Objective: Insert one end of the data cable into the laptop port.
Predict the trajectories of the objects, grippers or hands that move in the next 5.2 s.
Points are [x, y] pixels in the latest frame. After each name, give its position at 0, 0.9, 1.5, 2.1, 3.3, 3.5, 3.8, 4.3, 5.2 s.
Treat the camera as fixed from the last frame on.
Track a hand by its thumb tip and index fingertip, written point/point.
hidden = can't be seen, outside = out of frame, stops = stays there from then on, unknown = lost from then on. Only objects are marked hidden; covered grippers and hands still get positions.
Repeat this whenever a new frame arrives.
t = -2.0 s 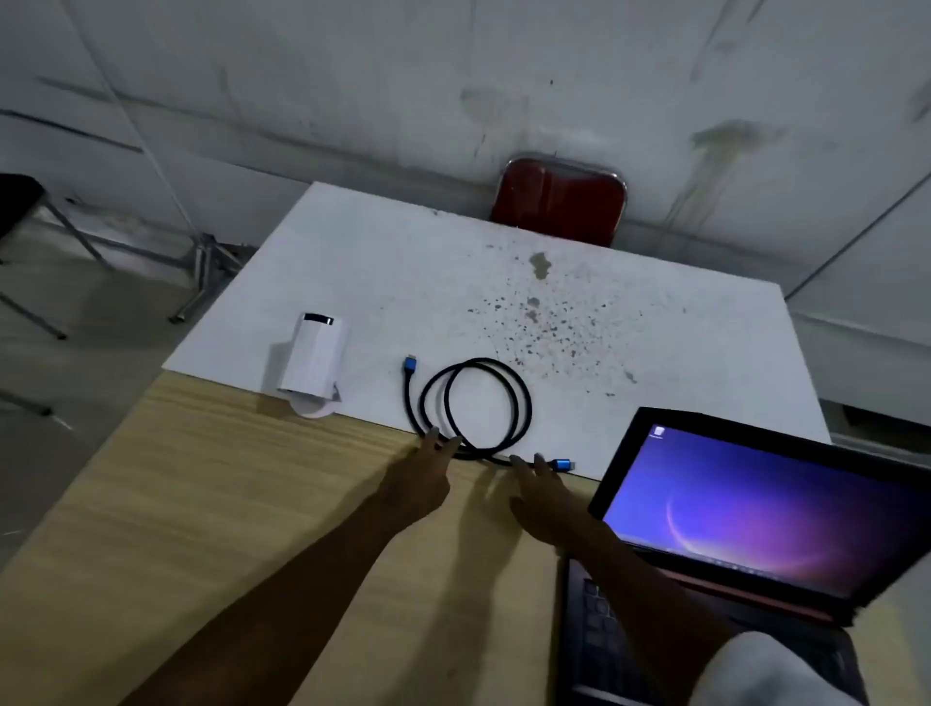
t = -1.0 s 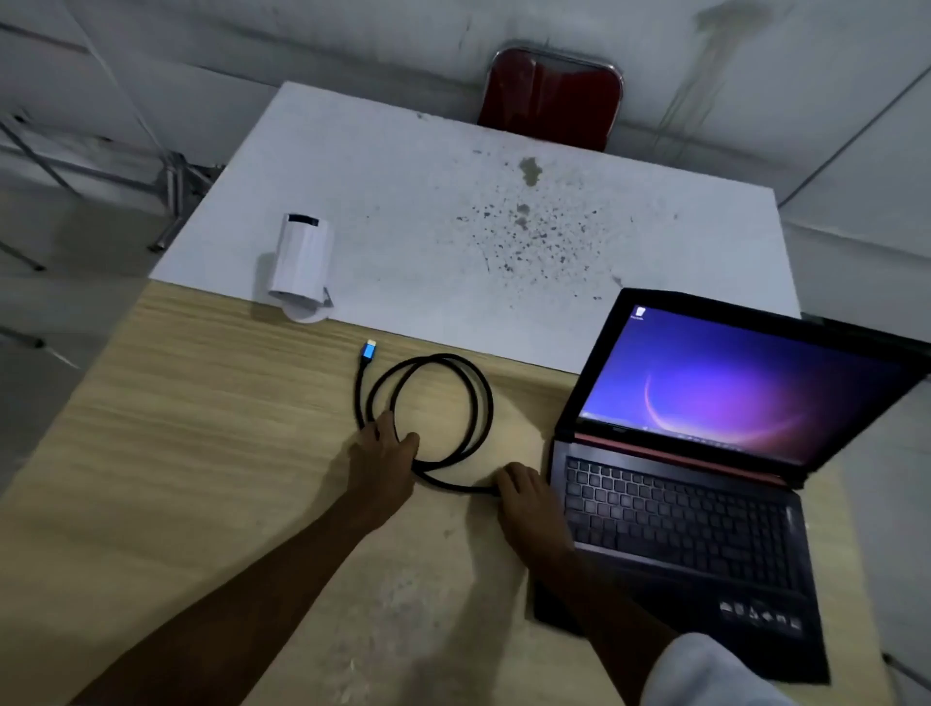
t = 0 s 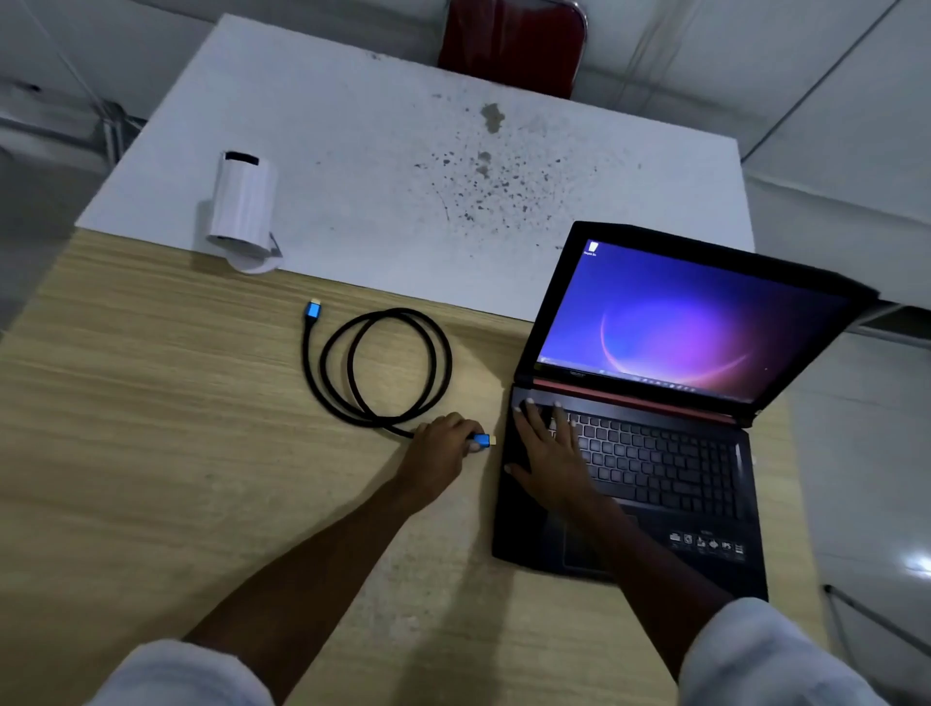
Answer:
left hand: [471, 440]/[478, 432] [477, 439]/[475, 429] [488, 435]/[492, 422] [490, 433]/[497, 417] stops

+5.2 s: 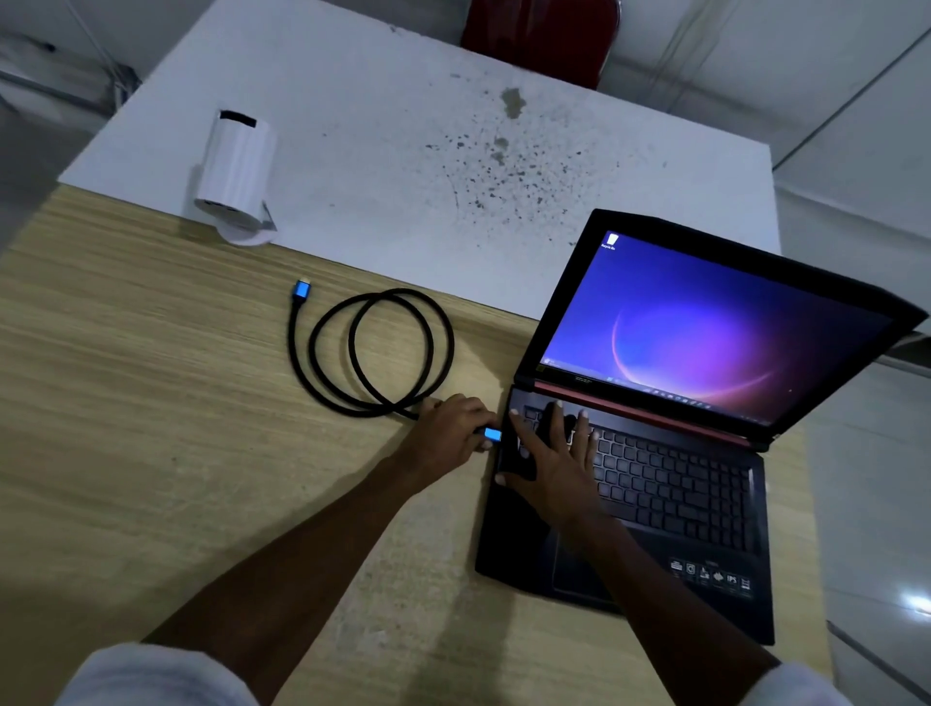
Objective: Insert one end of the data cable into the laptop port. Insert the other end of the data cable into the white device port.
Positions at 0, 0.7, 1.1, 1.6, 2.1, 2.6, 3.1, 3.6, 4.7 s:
black data cable with blue plugs: [374, 354] [376, 353] [376, 352] [371, 353] [363, 348] [351, 348] [334, 333] [349, 335] [335, 350]
white cylindrical mini projector: [236, 172] [236, 172] [236, 172] [236, 172] [236, 172] [236, 172] [237, 165] [253, 187] [261, 315]
left hand: [486, 437]/[497, 419] [479, 440]/[486, 425] [477, 437]/[484, 425] [447, 427]/[462, 407] [302, 361]/[289, 352] [294, 355]/[276, 343] [225, 188]/[204, 161] [263, 195]/[198, 113] [261, 278]/[211, 281]
right hand: [499, 472]/[516, 407] [498, 473]/[517, 407] [498, 473]/[518, 406] [494, 468]/[515, 409] [394, 417]/[402, 375] [377, 389]/[388, 382] [287, 320]/[284, 305] [269, 322]/[294, 299] [237, 339]/[243, 341]

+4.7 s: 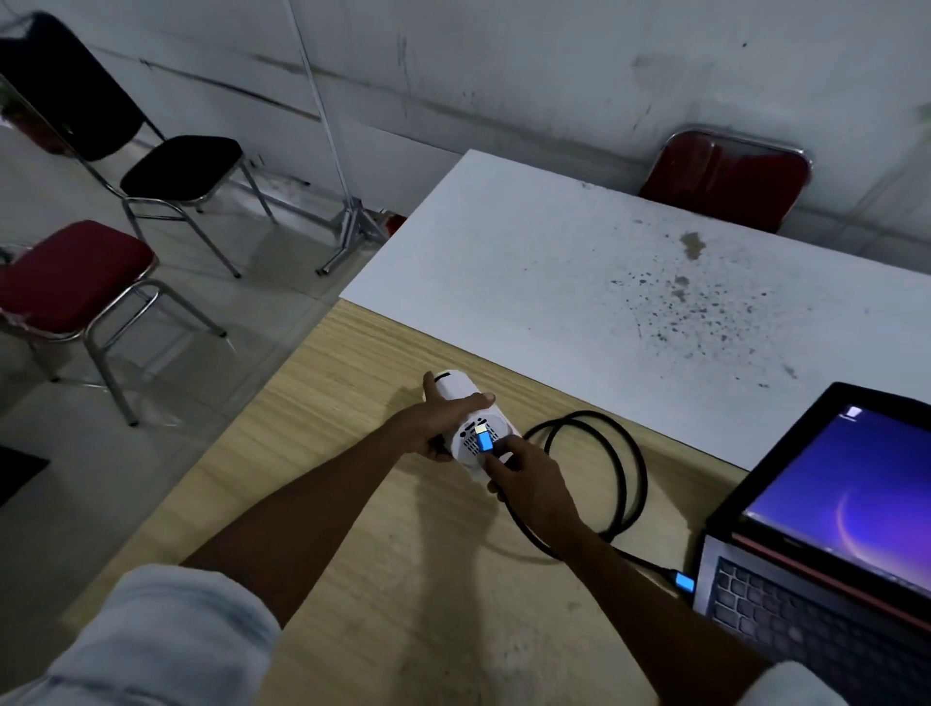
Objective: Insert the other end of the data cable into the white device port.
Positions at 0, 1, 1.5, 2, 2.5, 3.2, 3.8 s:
black data cable with blue plugs: [579, 483] [580, 485] [576, 484] [576, 473] [583, 465] stops
white cylindrical mini projector: [468, 419] [470, 422] [493, 399] [533, 357] [568, 345] stops
left hand: [500, 401]/[442, 389] [506, 411]/[441, 374] [528, 418]/[475, 344] [565, 383]/[539, 301] [594, 366]/[564, 293] [566, 339]/[557, 335] [570, 335]/[561, 327]
right hand: [483, 452]/[483, 452] [481, 460]/[488, 457] [489, 456]/[487, 458] [583, 463]/[585, 443] [609, 464]/[609, 436] [574, 347]/[575, 347] [569, 350]/[576, 335]

